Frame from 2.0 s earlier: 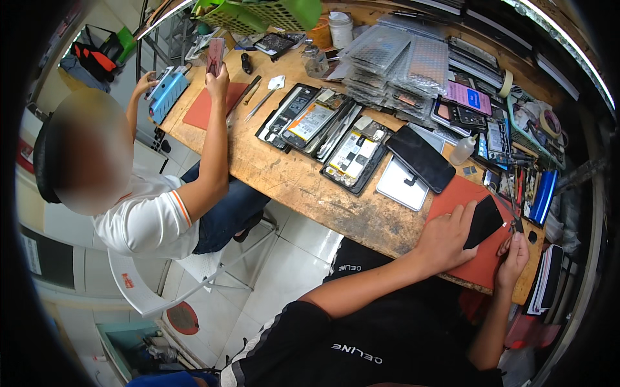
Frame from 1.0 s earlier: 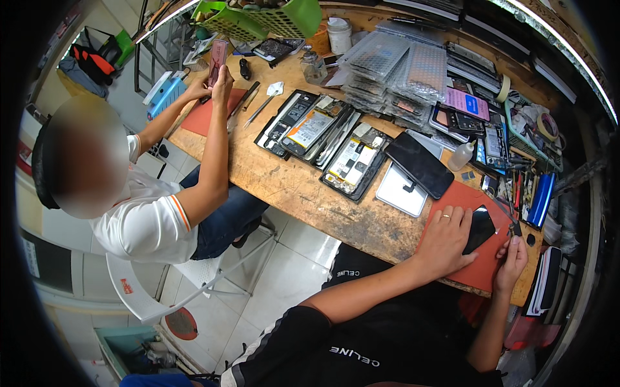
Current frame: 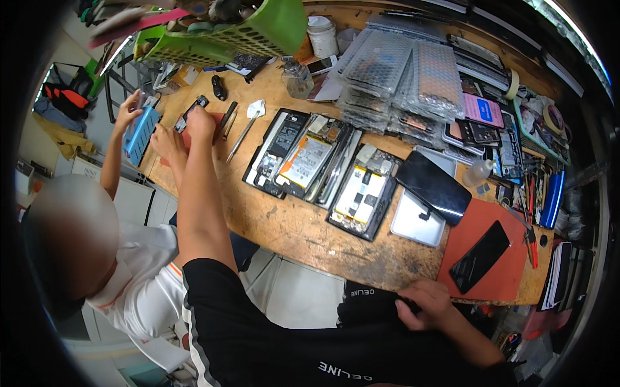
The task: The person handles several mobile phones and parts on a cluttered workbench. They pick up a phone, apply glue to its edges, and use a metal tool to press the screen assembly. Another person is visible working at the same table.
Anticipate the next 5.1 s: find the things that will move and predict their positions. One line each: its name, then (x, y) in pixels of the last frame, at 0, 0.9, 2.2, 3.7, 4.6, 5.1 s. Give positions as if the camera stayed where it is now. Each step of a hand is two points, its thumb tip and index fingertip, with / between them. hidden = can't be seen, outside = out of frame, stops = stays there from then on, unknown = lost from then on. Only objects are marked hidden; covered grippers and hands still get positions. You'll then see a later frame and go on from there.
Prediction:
phone chassis with exposed internals: (192, 111) (193, 82) (460, 263) (468, 232) (464, 229) (464, 229)
left hand: (202, 114)/(201, 113) (192, 93)/(194, 85) (442, 270)/(447, 250) (458, 249)/(460, 235) stops
right hand: (398, 302)/(402, 295) (401, 302)/(404, 296) (477, 280)/(482, 260) (501, 251)/(501, 246) (499, 255)/(500, 249) (497, 256)/(499, 251)

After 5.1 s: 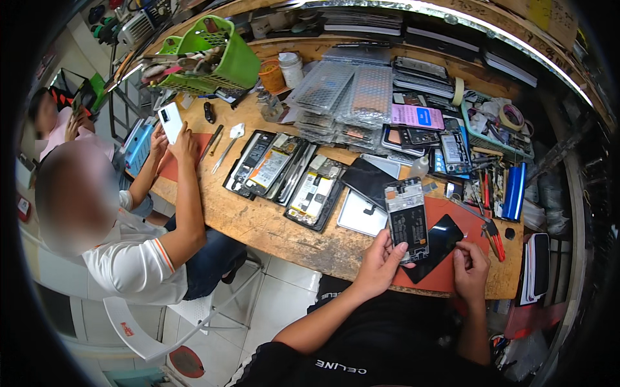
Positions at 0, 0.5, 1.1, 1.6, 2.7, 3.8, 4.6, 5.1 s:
black phone screen assembly: (436, 247) (436, 247) (436, 247) (443, 244) (398, 262) (399, 265) (425, 269) (427, 266)
phone chassis with exposed internals: (407, 221) (358, 131) (363, 87) stops
left hand: (404, 245)/(407, 232) (341, 145)/(335, 129) (371, 111)/(351, 83) (427, 262)/(424, 228) (405, 269)/(376, 237) (408, 276)/(374, 245) (431, 278)/(404, 242) (428, 272)/(406, 242)
right hand: (456, 251)/(458, 247) (451, 251)/(454, 246) (450, 252)/(453, 246) (476, 247)/(475, 243) (504, 237)/(510, 235) (496, 202)/(499, 192) (499, 206)/(498, 201) (497, 206)/(495, 202)

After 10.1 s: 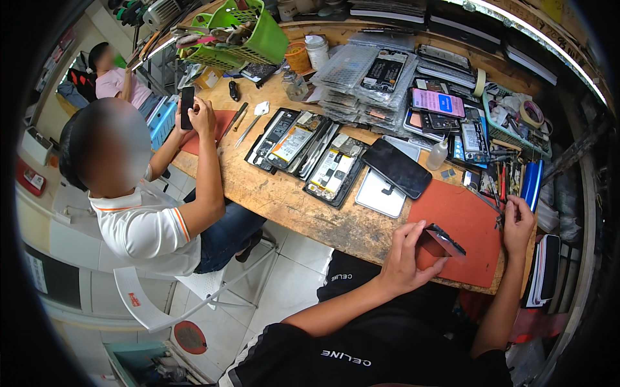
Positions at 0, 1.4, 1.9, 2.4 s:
black phone screen assembly: (443, 242) (400, 248) (404, 261) (405, 271)
left hand: (442, 257)/(422, 220) (423, 265)/(388, 224) (422, 271)/(394, 239) (422, 278)/(395, 247)
right hand: (510, 202)/(509, 198) (531, 108)/(530, 103) (505, 111)/(499, 100) (513, 113)/(514, 102)

